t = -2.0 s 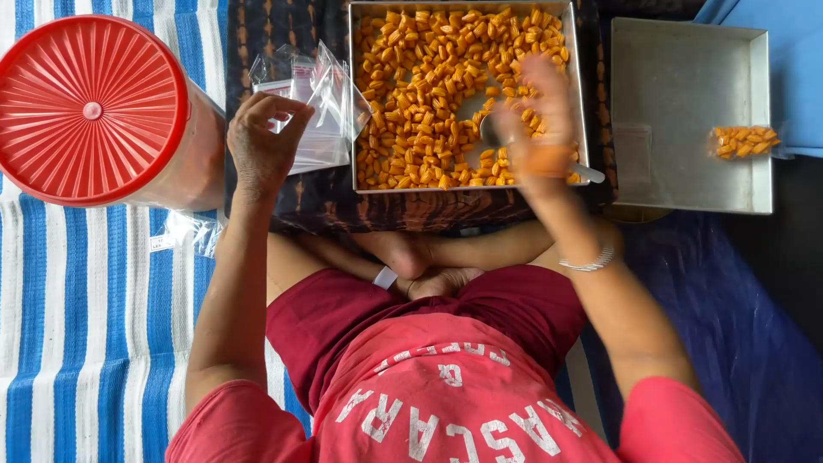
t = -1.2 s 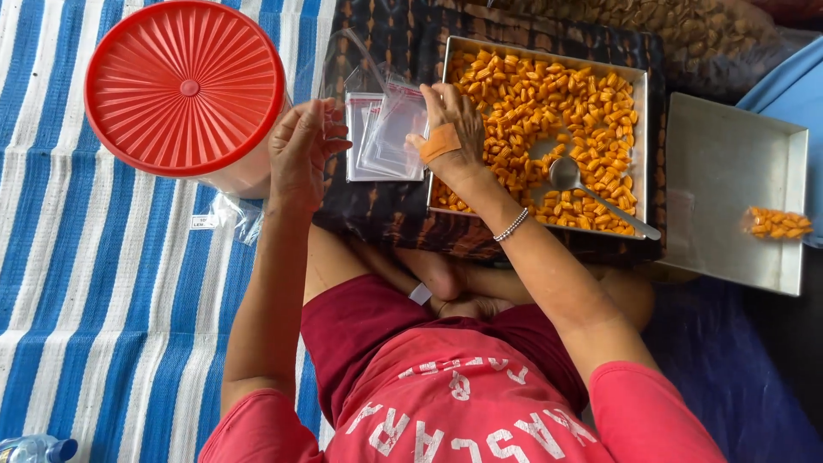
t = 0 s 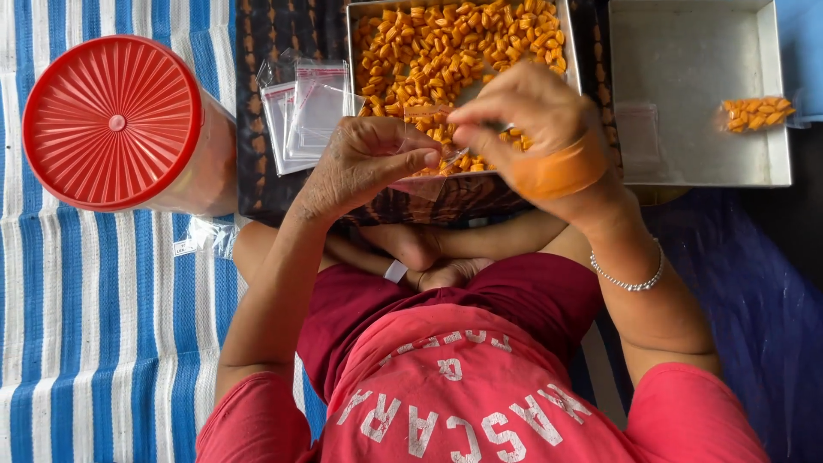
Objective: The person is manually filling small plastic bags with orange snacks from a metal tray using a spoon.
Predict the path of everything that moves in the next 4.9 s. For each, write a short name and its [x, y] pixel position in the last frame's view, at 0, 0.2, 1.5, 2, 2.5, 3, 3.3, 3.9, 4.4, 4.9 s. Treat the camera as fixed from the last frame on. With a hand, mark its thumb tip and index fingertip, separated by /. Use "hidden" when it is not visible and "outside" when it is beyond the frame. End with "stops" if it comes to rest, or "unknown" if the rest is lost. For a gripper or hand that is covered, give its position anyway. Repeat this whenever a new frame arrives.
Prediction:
metal spoon: [486, 153] [486, 153] [486, 153] [486, 153] [486, 153] [486, 153] [539, 130] [517, 74] [481, 104] [469, 125]
small clear plastic bag: [435, 148] [438, 152] [436, 108] [436, 120] [433, 118] [423, 125] [401, 115] [359, 118] [356, 128] [369, 127]
left hand: [429, 160]/[432, 153] [442, 163]/[442, 154] [417, 102]/[415, 49] [431, 115]/[439, 64] [415, 101]/[432, 71] [383, 87]/[400, 71] [367, 81]/[380, 60] [321, 92]/[330, 69] [320, 101]/[328, 78] [336, 100]/[345, 79]
right hand: [456, 131]/[459, 115] [449, 158]/[451, 140] [462, 147]/[426, 123] [459, 150]/[421, 123] [460, 149]/[423, 117] [526, 153]/[522, 119] [578, 153]/[583, 140] [564, 109]/[550, 83] [543, 127]/[519, 115] [515, 145]/[508, 137]

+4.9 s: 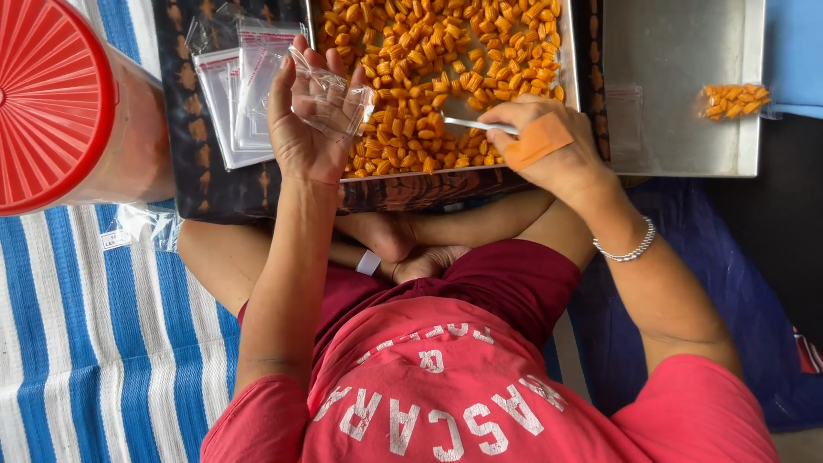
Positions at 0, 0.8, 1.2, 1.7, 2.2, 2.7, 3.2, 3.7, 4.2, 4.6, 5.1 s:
metal spoon: [465, 123] [460, 111] [446, 101] [439, 81] [570, 59] hidden hidden [555, 154] hidden [535, 126] hidden
small clear plastic bag: [329, 100] [376, 79] [391, 76] [404, 78] [473, 97] [482, 138] [462, 125] [457, 124] [451, 142] [443, 102] [442, 107]
left hand: [287, 67]/[298, 38] [356, 40]/[358, 13] [352, 50]/[363, 33] [370, 60]/[379, 31] [408, 67]/[448, 45] [485, 173]/[518, 130] [467, 142]/[506, 98] [432, 75]/[484, 89] [446, 77]/[509, 108] [362, 104]/[447, 66] [426, 127]/[453, 103]
right hand: [496, 129]/[489, 119] [512, 99]/[507, 87] [497, 98]/[487, 67] [509, 45]/[491, 21] outside [527, 97]/[502, 72] [589, 25]/[560, 18] outside [559, 66]/[533, 47] [611, 3]/outside [559, 38]/[541, 11]

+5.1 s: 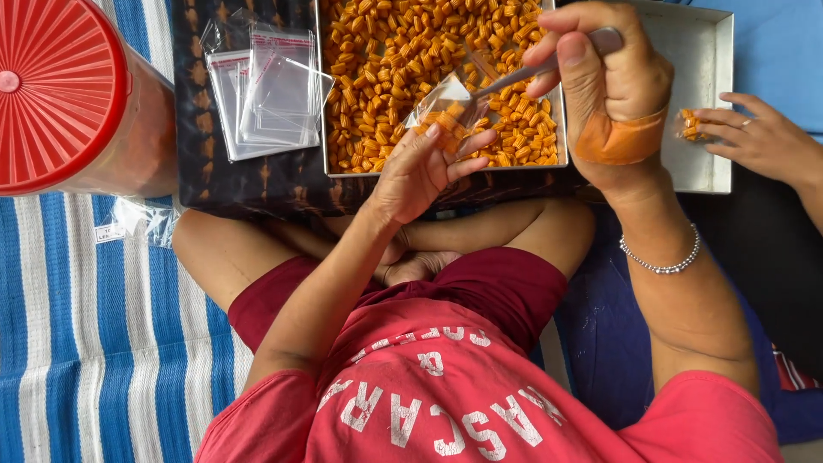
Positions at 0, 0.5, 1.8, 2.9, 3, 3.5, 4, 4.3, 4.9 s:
metal spoon: [517, 77] [521, 71] [567, 75] [557, 90] [567, 70] [521, 40] [505, 55] [499, 61] [507, 52]
small clear plastic bag: [450, 111] [458, 122] [393, 91] [410, 86] [415, 89] [419, 85] [421, 91] stops
left hand: [434, 128]/[460, 108] [445, 142]/[460, 105] [385, 107]/[387, 68] [362, 82]/[408, 62] [367, 82]/[413, 66] [377, 82]/[419, 67] [385, 82]/[424, 65] [377, 79]/[417, 64] [390, 88]/[419, 67]
right hand: [565, 43]/[550, 20] [593, 18]/[582, 5] [643, 60]/[633, 35] [649, 74]/[632, 56] [664, 54]/[650, 30] [606, 33]/[594, 9] [567, 43]/[555, 18] [567, 77]/[551, 58] [576, 75]/[568, 47]

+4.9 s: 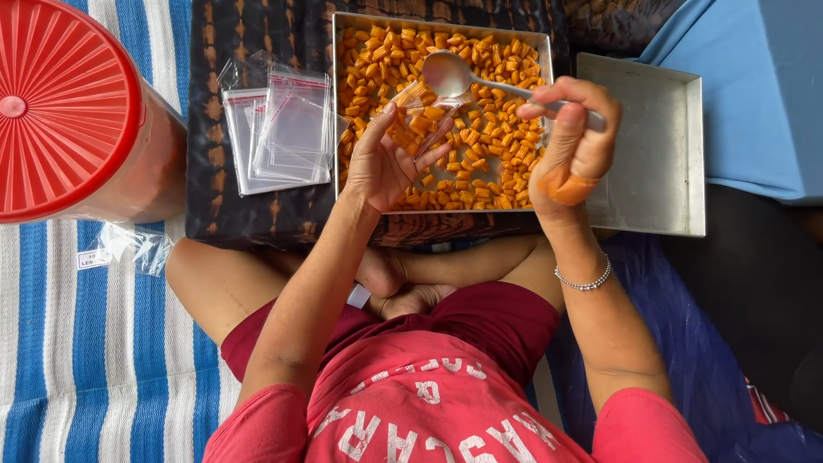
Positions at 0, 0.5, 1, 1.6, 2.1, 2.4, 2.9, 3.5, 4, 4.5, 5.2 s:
metal spoon: [507, 87] [503, 91] [545, 129] [497, 149] [550, 89] [526, 86] [491, 111] [515, 89] [513, 96] [563, 94] [542, 172]
small clear plastic bag: [417, 118] [414, 114] [407, 94] [397, 87] [423, 117] [424, 114] [424, 115] [424, 112] [422, 112] [416, 107] [439, 110]
left hand: [391, 112]/[418, 94] [393, 111]/[412, 92] [372, 103]/[395, 77] [355, 94]/[388, 69] [387, 101]/[427, 92] [386, 103]/[424, 94] [383, 97]/[425, 102] [382, 102]/[419, 91] [389, 107]/[413, 89] [397, 115]/[412, 98] [420, 119]/[440, 97]
right hand: [569, 112]/[561, 86] [572, 113]/[564, 88] [591, 121]/[582, 106] [550, 135]/[536, 123] [642, 84]/[630, 61] [589, 92]/[579, 68] [532, 124]/[512, 108] [574, 125]/[567, 98] [579, 128]/[567, 104] [646, 126]/[643, 90] [570, 147]/[585, 125]

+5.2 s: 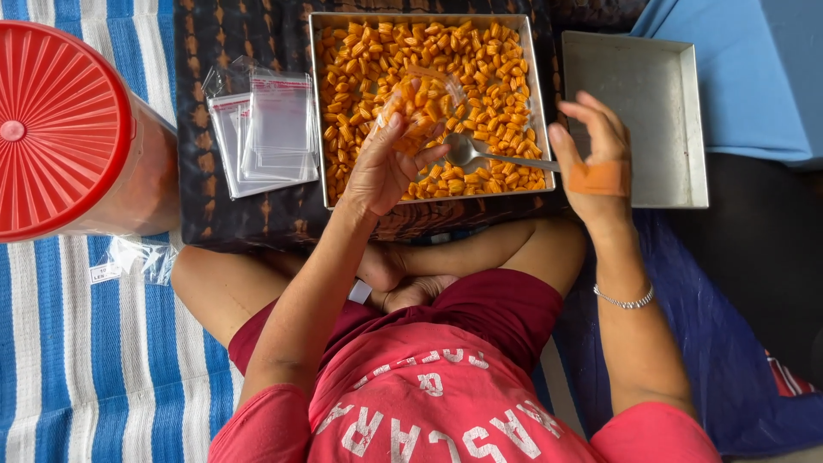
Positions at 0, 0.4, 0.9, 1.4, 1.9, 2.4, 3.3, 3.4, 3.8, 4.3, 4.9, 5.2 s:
small clear plastic bag: [417, 108] [441, 105] [461, 89] [493, 80] [493, 56] [494, 60] [512, 91] [509, 95] [508, 98] [508, 97] [499, 92] [502, 80]
left hand: [398, 119]/[417, 95] [389, 101]/[432, 85] [410, 97]/[436, 71] [487, 120]/[487, 81] [483, 86]/[499, 51] [479, 89]/[483, 22] [483, 151]/[497, 66] [485, 151]/[498, 71] [485, 148]/[497, 79] [482, 147]/[498, 70] [470, 144]/[487, 83] [476, 136]/[478, 52]
right hand: [552, 133]/[565, 108] [476, 76]/[472, 72] [474, 46]/[473, 46] [454, 43]/[447, 38] [459, 120]/[476, 55] [461, 133]/[501, 57] [473, 101]/[480, 91] [478, 90]/[483, 81] [475, 99]/[470, 99] [496, 76]/[502, 47] [493, 67]/[499, 66] [477, 115]/[489, 61]

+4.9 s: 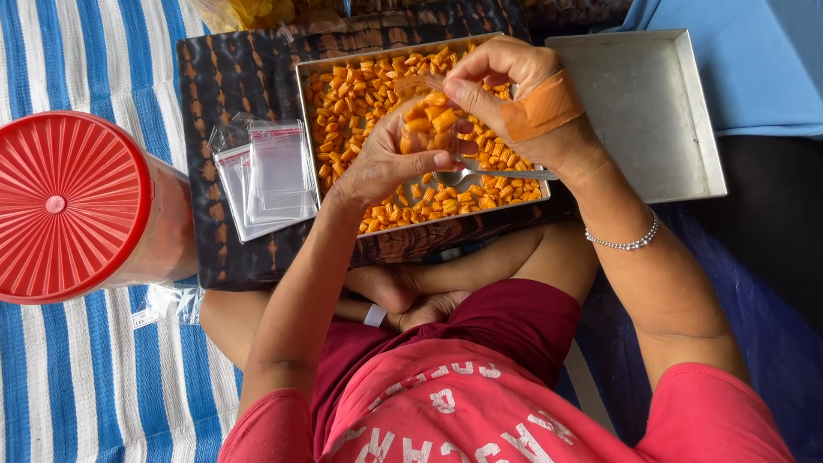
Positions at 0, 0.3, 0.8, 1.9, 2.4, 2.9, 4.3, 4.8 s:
small clear plastic bag: [430, 121] [434, 110] [638, 86] [684, 136] [674, 132] [657, 131] stops
small clear plastic bag: hidden hidden hidden [266, 175] [260, 164] [291, 131] [370, 156] [369, 168]
left hand: [446, 163]/[453, 105] [453, 155]/[444, 77] [376, 136]/[361, 77] [285, 171]/[254, 157] [247, 134]/[242, 140] [271, 142]/[298, 142] [384, 176]/[376, 153] [369, 173]/[371, 152]
right hand: [449, 92]/[454, 90] [441, 138]/[445, 87] [644, 95]/[685, 61] [719, 118]/[767, 117] [702, 93]/[705, 100] [373, 157]/[365, 106] [385, 171]/[397, 131] [388, 183]/[369, 168]

